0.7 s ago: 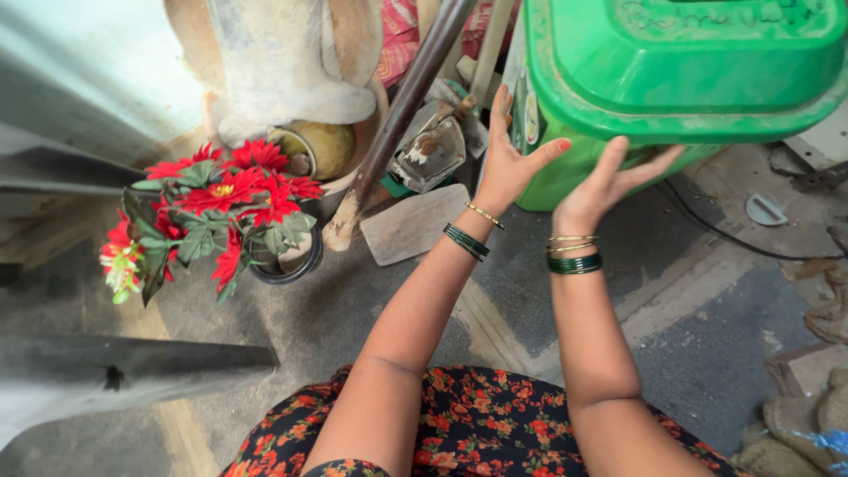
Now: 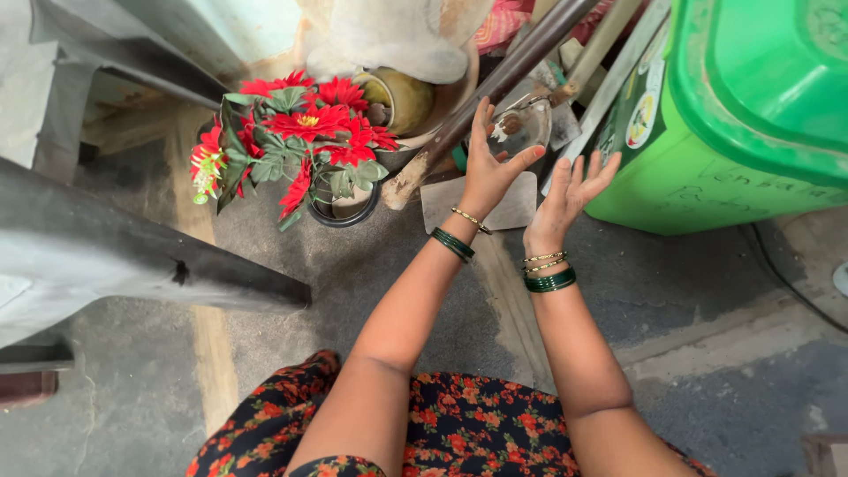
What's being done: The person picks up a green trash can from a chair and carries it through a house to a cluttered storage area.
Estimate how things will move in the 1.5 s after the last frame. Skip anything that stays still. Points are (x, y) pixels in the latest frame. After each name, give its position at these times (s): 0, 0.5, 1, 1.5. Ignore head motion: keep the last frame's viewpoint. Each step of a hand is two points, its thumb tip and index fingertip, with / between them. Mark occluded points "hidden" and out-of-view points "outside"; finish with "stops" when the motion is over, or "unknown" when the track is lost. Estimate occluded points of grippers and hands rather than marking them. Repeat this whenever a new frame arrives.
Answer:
left hand: (540, 153)/(482, 99) (515, 135)/(459, 98) (451, 150)/(406, 120) (475, 158)/(457, 135)
right hand: (567, 162)/(619, 155) (545, 148)/(589, 139) (496, 142)/(539, 127) (502, 161)/(550, 150)

